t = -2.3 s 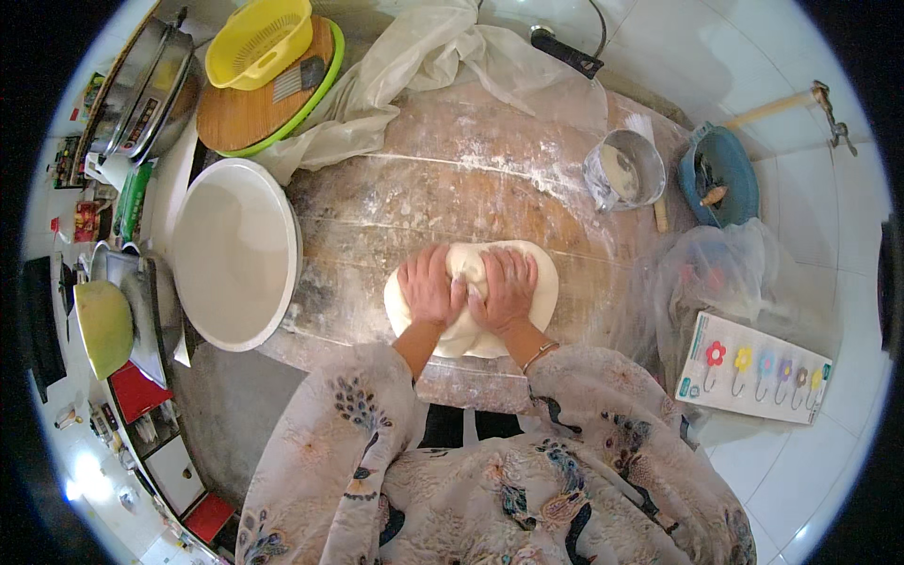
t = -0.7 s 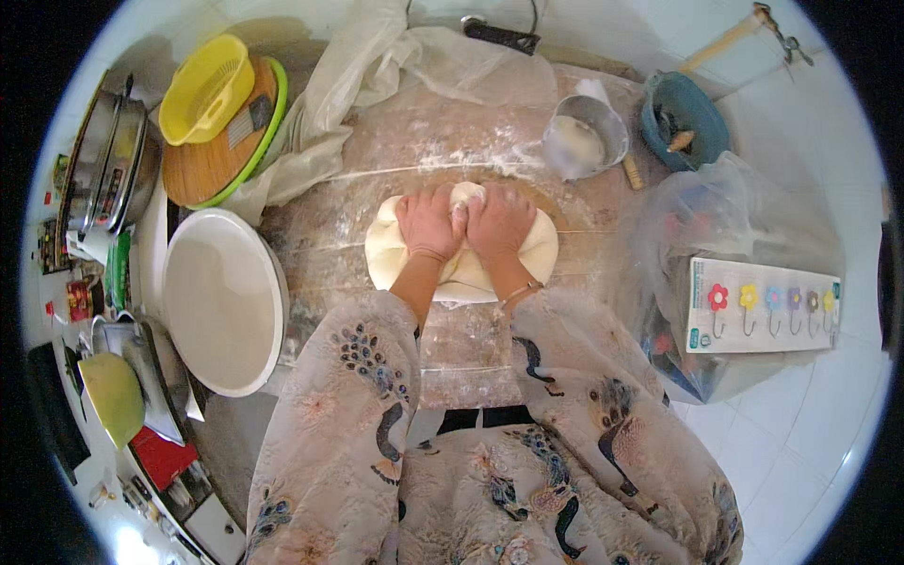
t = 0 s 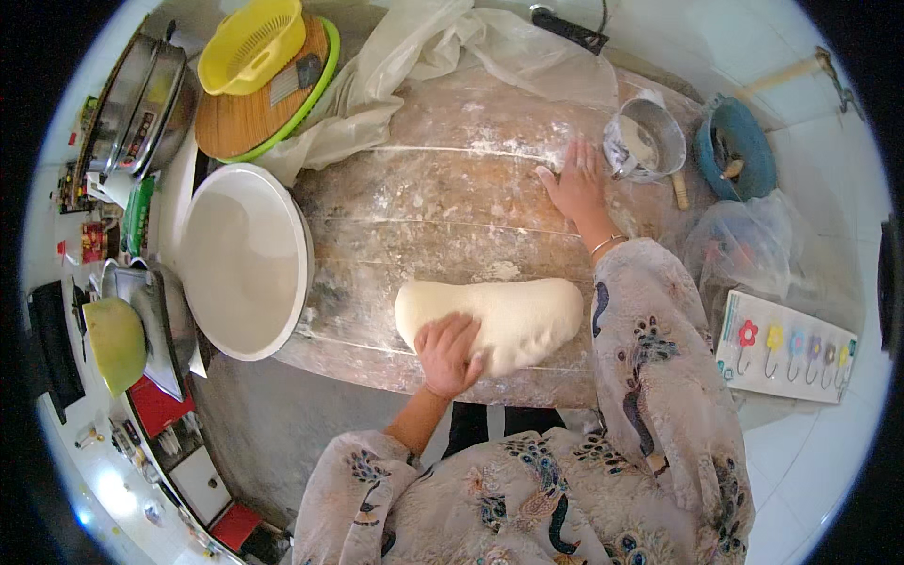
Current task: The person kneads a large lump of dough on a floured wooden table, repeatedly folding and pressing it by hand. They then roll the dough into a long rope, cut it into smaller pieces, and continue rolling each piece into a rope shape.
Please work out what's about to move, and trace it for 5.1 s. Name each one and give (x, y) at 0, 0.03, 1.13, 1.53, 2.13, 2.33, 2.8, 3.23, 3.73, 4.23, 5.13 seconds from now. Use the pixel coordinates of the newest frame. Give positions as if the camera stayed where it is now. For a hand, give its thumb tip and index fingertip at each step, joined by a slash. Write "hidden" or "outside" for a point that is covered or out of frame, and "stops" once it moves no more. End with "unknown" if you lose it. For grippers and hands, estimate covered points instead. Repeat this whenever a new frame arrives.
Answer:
large lump of white dough: (489, 322) (487, 325) (491, 317) (493, 231) (484, 237) (481, 263) (482, 279) (483, 270) (493, 272) (492, 329) (496, 268)
left hand: (484, 348)/(475, 320) (483, 358)/(473, 329) (477, 345)/(475, 315) (480, 170)/(466, 167) (443, 248)/(456, 250) (445, 257)/(442, 261) (480, 328)/(452, 309) (461, 309)/(453, 277) (503, 281)/(491, 248) (487, 274)/(484, 268) (487, 195)/(481, 187)
right hand: (544, 174)/(562, 143) (535, 174)/(551, 140) (498, 344)/(510, 310) (512, 170)/(531, 153) (532, 233)/(554, 222) (510, 303)/(523, 301) (479, 280)/(501, 291) (511, 250)/(514, 271) (494, 190)/(509, 188) (503, 284)/(513, 258) (514, 204)/(523, 181)

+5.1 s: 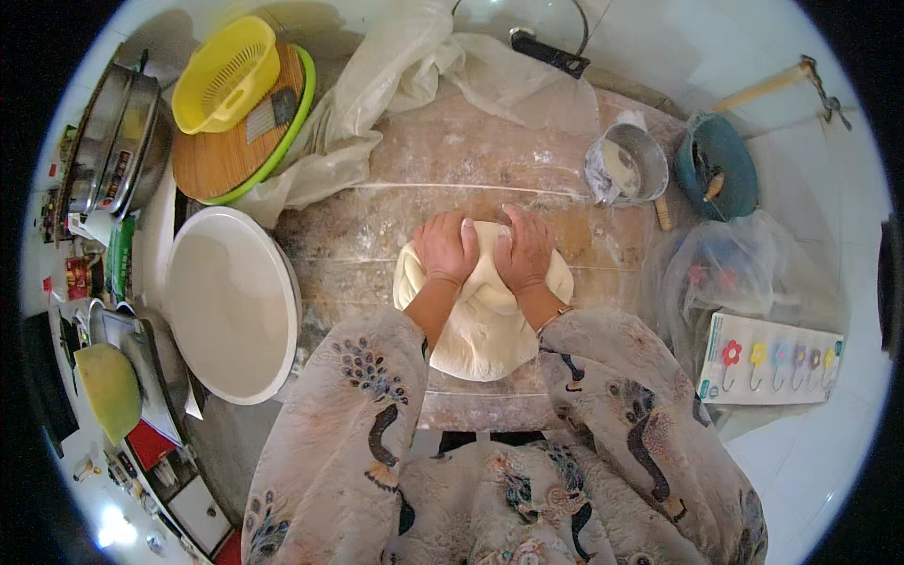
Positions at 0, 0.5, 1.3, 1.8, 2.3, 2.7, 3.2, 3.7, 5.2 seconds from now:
large lump of white dough: (483, 297) (477, 331) (471, 280) (480, 349) (490, 294) (503, 240) (486, 366) (486, 319) (451, 344)
left hand: (471, 224)/(464, 215) (439, 276)/(429, 271) (421, 213)/(415, 215) (478, 362)/(464, 328) (486, 282)/(479, 243) (505, 178)/(481, 175) (476, 369)/(466, 336) (474, 287)/(465, 268) (410, 390)/(421, 372)
right hand: (499, 232)/(507, 208) (450, 307)/(468, 279) (445, 223)/(461, 206) (492, 359)/(509, 326) (501, 294)/(529, 264) (522, 193)/(548, 175) (507, 371)/(518, 338) (511, 294)/(524, 271) (510, 375)/(503, 355)

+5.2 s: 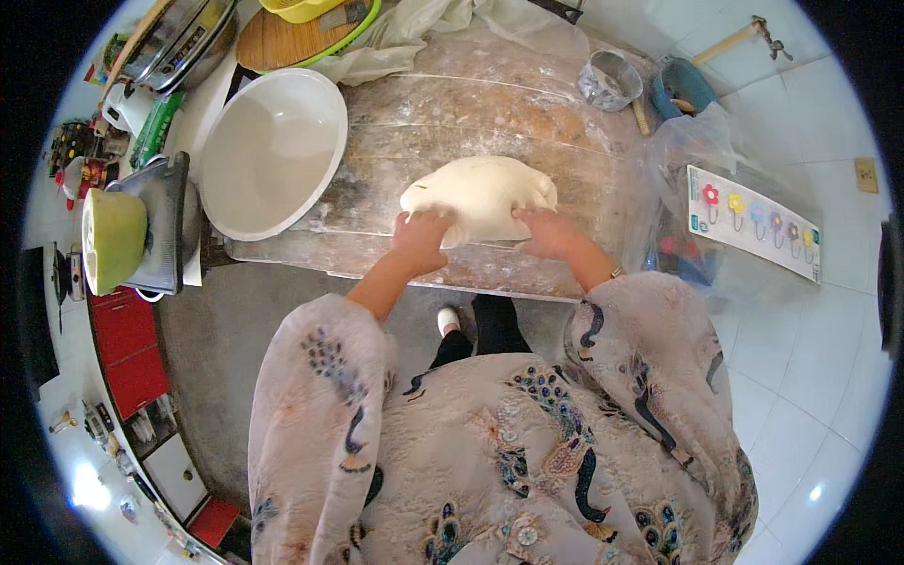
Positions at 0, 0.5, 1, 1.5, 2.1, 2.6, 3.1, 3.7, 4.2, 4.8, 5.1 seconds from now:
large lump of white dough: (479, 198) (488, 198) (483, 162) (498, 217) (504, 172) (491, 206) (488, 145) (503, 200) (510, 148) (495, 187) (491, 153)
left hand: (436, 242)/(448, 224) (488, 197)/(478, 165) (472, 116)/(463, 114) (509, 216)/(504, 187) (509, 125)/(497, 127) (463, 229)/(452, 198) (466, 102)/(452, 109) (495, 206)/(491, 175) (501, 105)/(488, 103) (446, 192)/(435, 177) (438, 125)/(434, 123)
right hand: (528, 234)/(523, 215) (496, 194)/(506, 162) (498, 114)/(502, 116) (524, 227)/(534, 206) (540, 125)/(538, 126) (497, 215)/(506, 186) (499, 105)/(514, 110) (533, 213)/(547, 192) (549, 125)/(555, 120) (492, 188)/(500, 159) (493, 117)/(503, 114)

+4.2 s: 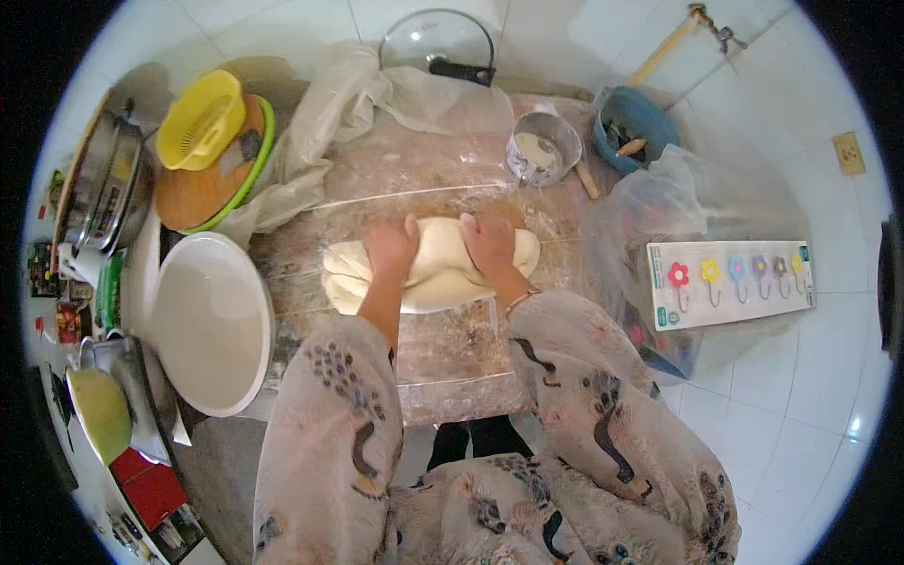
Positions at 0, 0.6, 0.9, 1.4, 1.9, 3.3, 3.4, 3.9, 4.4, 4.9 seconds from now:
large lump of white dough: (434, 264) (423, 323) (413, 280) (427, 313) (431, 305) (401, 273) (420, 282) (421, 314) (403, 302) (413, 300)
left hand: (413, 217)/(400, 215) (374, 340)/(361, 323) (349, 267)/(346, 262) (434, 289)/(416, 281) (421, 274)/(412, 261) (334, 251)/(323, 244) (361, 275)/(351, 266) (376, 339)/(378, 302) (371, 355)/(361, 328) (392, 314)/(366, 289)
right hand: (469, 228)/(476, 217) (421, 324)/(421, 291) (408, 233)/(419, 223) (459, 276)/(474, 271) (474, 265)/(485, 244) (408, 219)/(424, 193) (421, 269)/(433, 240) (475, 289)/(458, 266) (507, 259)/(509, 248) (518, 187)/(525, 163)

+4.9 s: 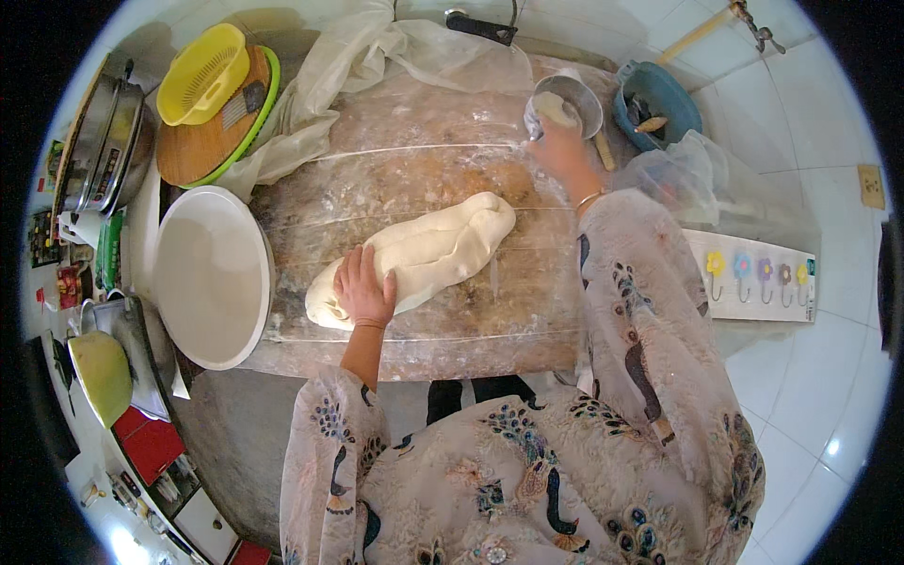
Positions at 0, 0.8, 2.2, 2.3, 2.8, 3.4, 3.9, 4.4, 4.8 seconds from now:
large lump of white dough: (415, 258) (413, 259) (436, 310) (424, 313) (438, 309) (438, 312) (431, 292) (425, 219) (428, 233)
round metal flour container: (564, 110) (544, 118) (473, 210) (473, 210) (534, 120) (530, 120) stops
left hand: (394, 272)/(368, 246) (395, 274)/(370, 249) (467, 362)/(466, 332) (459, 368)/(458, 338) (458, 359)/(457, 336) (462, 358)/(453, 329) (449, 318)/(456, 279) (366, 238)/(347, 216) (388, 277)/(384, 231)
right hand: (530, 149)/(539, 124) (525, 118)/(519, 113) (453, 146)/(440, 143) (401, 176)/(391, 175) (547, 118)/(545, 112) (519, 120)/(516, 118) (523, 122)/(517, 115) (503, 245)/(497, 235) (459, 219)/(466, 191)

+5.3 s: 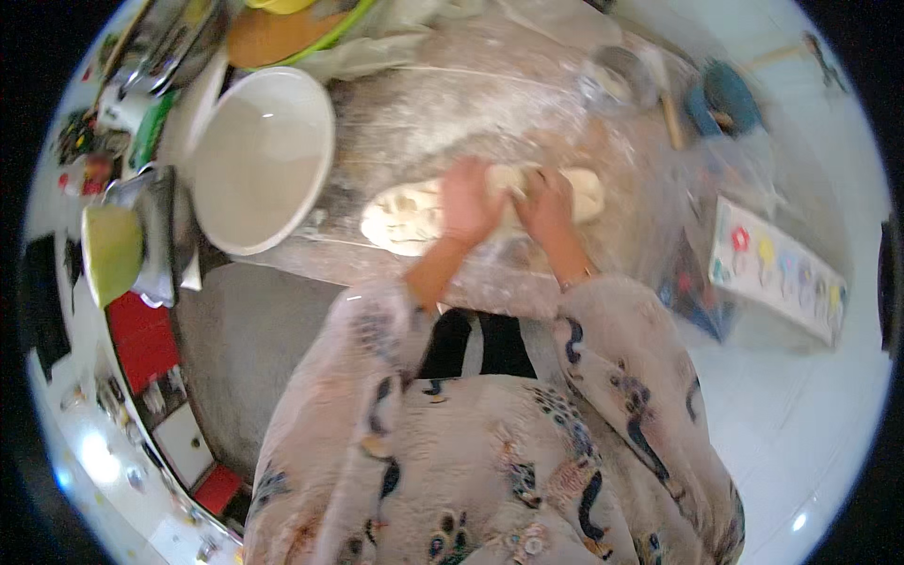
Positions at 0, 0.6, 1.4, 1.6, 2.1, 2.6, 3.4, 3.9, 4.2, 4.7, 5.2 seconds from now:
large lump of white dough: (477, 206) (501, 177) (486, 213) (486, 185) (499, 212) (510, 172) (493, 197) (491, 208) (481, 192) (477, 215) (479, 205)
left hand: (505, 193)/(490, 168) (519, 139)/(505, 124) (456, 218)/(450, 185) (459, 165)/(449, 153) (496, 219)/(488, 189) (512, 128)/(498, 123) (445, 171)/(439, 160) (422, 210)/(416, 201) (415, 193)/(409, 186) (375, 211)/(367, 213) (454, 210)/(441, 179)
right hand: (515, 190)/(526, 173) (547, 136)/(558, 120) (498, 191)/(511, 172) (505, 142)/(518, 142) (548, 228)/(560, 207) (567, 158)/(576, 156) (510, 166)/(523, 156) (450, 211)/(471, 191) (452, 169)/(467, 151) (436, 195)/(449, 193) (485, 188)/(500, 158)

